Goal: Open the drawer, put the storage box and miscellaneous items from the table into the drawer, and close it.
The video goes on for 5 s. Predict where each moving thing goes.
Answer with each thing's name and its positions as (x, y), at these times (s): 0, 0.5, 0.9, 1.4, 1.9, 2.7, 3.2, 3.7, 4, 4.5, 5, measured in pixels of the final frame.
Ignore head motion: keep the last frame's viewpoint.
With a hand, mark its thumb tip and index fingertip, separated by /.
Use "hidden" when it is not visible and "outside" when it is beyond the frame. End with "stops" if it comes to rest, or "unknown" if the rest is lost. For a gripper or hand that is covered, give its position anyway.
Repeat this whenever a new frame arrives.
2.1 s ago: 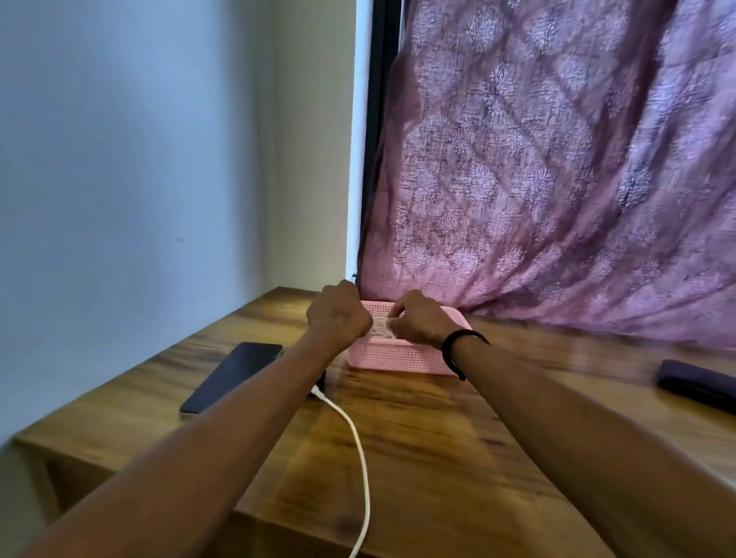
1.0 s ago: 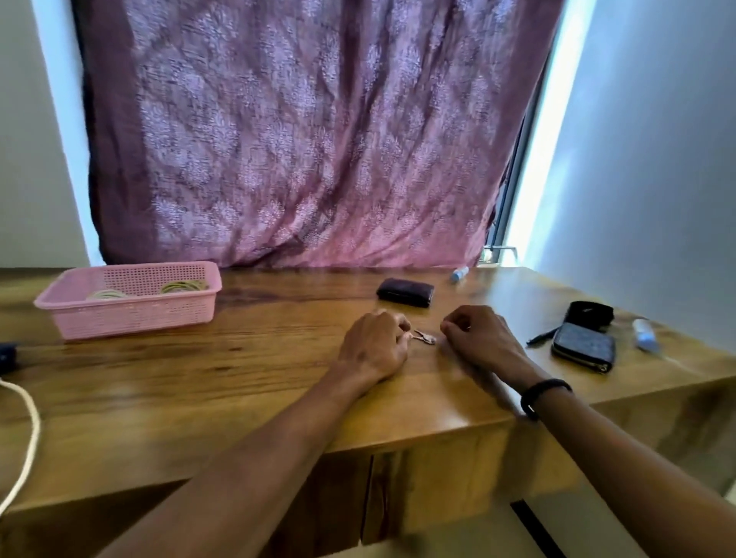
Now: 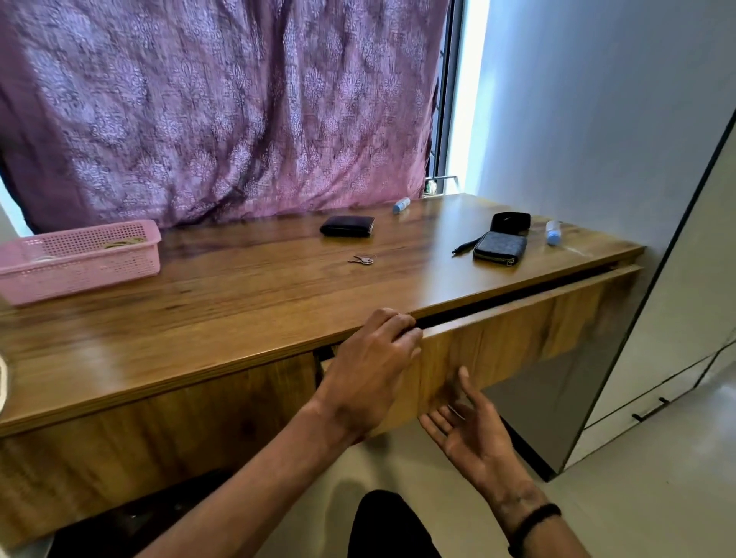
pink plastic basket with coiled cables: (78, 260) (78, 260) (78, 260) (78, 260) (78, 260) (174, 242) (418, 275) (467, 389) (450, 413) (447, 419) (447, 419)
wooden desk drawer: (489, 345) (532, 376) (554, 392) (535, 376) stops
left hand: (421, 352)/(425, 328) (499, 402)/(492, 388) (564, 462)/(548, 426) (367, 340)/(374, 336) outside (74, 229)/(74, 230) (338, 248)/(339, 243) (432, 316)/(438, 302) (427, 330)/(426, 329) (445, 308)/(427, 306) (337, 238)/(338, 244)
right hand: (455, 372)/(437, 386) (503, 388)/(498, 384) (534, 379)/(531, 414) (350, 288)/(373, 339) (124, 231)/(139, 240) (233, 226)/(236, 223) (495, 243)/(486, 252) (589, 414)/(596, 424) (555, 445)/(567, 446) (503, 371)/(517, 375) (400, 249)/(397, 256)

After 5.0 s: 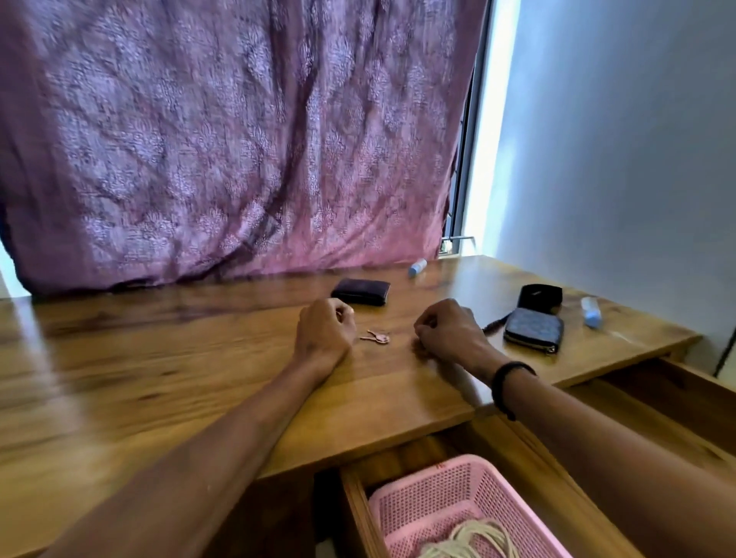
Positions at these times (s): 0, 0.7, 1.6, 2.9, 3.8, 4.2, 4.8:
black leather wallet: (361, 292) (370, 291) (470, 319) (575, 540) stops
gray patterned zip wallet: (534, 329) (534, 329) (564, 321) (650, 552) stops
small metal keys: (376, 337) (376, 337) (376, 337) (376, 337) (398, 344) (401, 347) (569, 441)
black pen: (496, 324) (496, 324) (496, 324) (496, 324) (481, 334) (512, 366) (588, 435)
left hand: (350, 311)/(350, 317) (368, 284)/(339, 297) (456, 321)/(437, 294) (581, 467)/(556, 463) (392, 343)/(395, 339) (401, 340)/(396, 340) (573, 436)/(559, 434)
right hand: (421, 327)/(417, 334) (427, 292)/(440, 287) (571, 324)/(568, 315) (636, 492)/(630, 468) (506, 334)/(491, 336) (533, 364)/(519, 361) (606, 441)/(584, 432)

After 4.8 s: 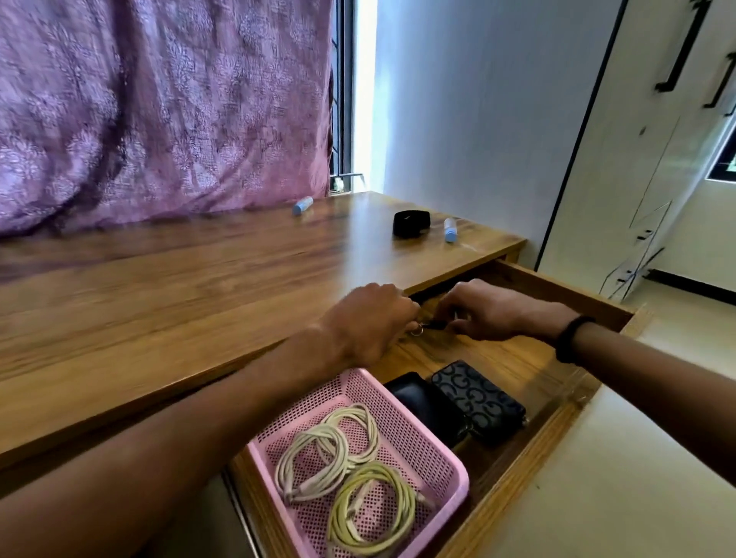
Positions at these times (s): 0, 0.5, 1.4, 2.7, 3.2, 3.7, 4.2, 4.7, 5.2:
small metal keys: (415, 329) (403, 345) (386, 367) (386, 367) (386, 367) (386, 367) hidden hidden hidden
black pen: (436, 324) (442, 353) (433, 358) (433, 358) (433, 358) (433, 358) hidden hidden hidden
small clear bottle with blue cap: (302, 205) (302, 205) (302, 205) (376, 235) (508, 361) (508, 381) hidden hidden hidden
small clear bottle with blue cap: (450, 230) (450, 230) (450, 230) (460, 223) (552, 357) (540, 367) hidden hidden hidden
black fabric strap: (411, 223) (411, 223) (411, 223) (411, 223) (411, 223) (411, 223) (399, 221) (171, 241) (105, 261)
left hand: (416, 323)/(407, 325) (391, 343)/(397, 345) (418, 234)/(388, 218) (374, 233)/(349, 249) (525, 373)/(519, 356) (478, 274)/(474, 274) (374, 233)/(367, 220) (156, 257)/(171, 236) (76, 258)/(62, 204)
right hand: (448, 327)/(434, 324) (420, 340)/(416, 329) (429, 229)/(452, 234) (453, 226)/(455, 232) (537, 359)/(545, 352) (487, 301)/(496, 295) (401, 229)/(401, 226) (181, 249)/(194, 248) (63, 223)/(96, 245)

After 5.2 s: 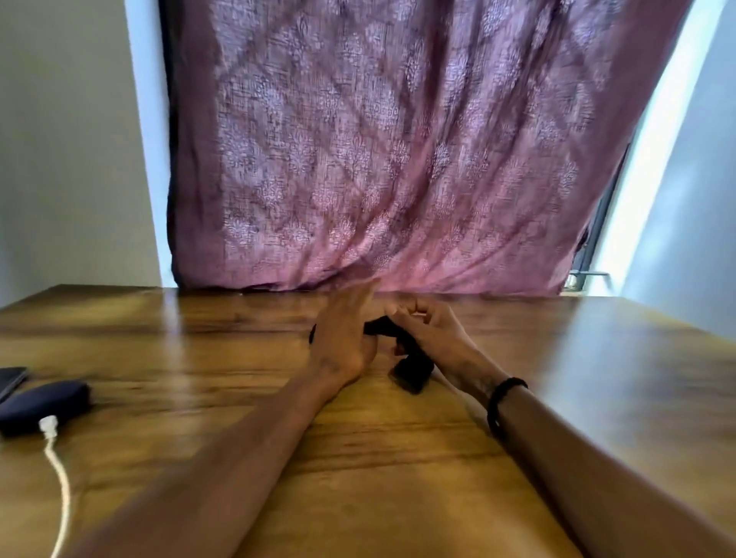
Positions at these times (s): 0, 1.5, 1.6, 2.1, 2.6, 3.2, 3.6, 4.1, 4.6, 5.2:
black fabric strap: (400, 345) (392, 313) (386, 318) (415, 293) (388, 316) (373, 330) (405, 325) (432, 312) (391, 338) (415, 348)
left hand: (374, 333)/(379, 284) (362, 302)/(376, 268) (371, 307)/(383, 275) (413, 316)/(425, 325) (413, 274)/(421, 294) (352, 259)/(362, 262) (406, 299)/(422, 319) (421, 336)/(424, 349) (387, 301)/(385, 298) (411, 323)/(416, 312)
right hand: (386, 306)/(395, 327) (405, 300)/(385, 318) (414, 286)/(389, 311) (421, 291)/(405, 282) (422, 309)/(406, 299) (374, 341)/(366, 334) (412, 302)/(399, 293) (445, 290)/(437, 280) (393, 339)/(389, 348) (412, 337)/(389, 330)

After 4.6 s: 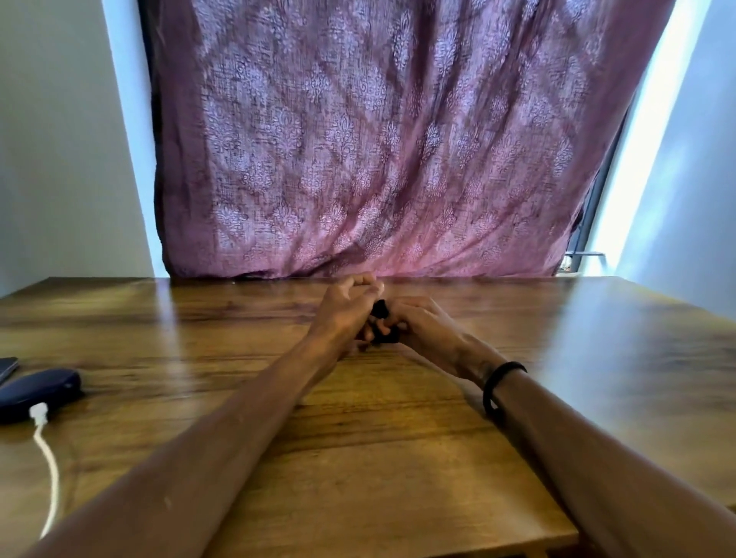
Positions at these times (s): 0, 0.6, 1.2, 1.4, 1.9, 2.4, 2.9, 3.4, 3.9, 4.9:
black fabric strap: (383, 321) (407, 330) (501, 386) (588, 373) outside outside outside outside hidden hidden
left hand: (378, 284)/(377, 281) (402, 305)/(407, 294) (499, 360)/(485, 355) (564, 321)/(550, 328) outside outside outside outside unknown
right hand: (385, 322)/(381, 330) (404, 319)/(380, 313) (503, 382)/(488, 376) (593, 367)/(574, 366) outside outside outside outside unknown

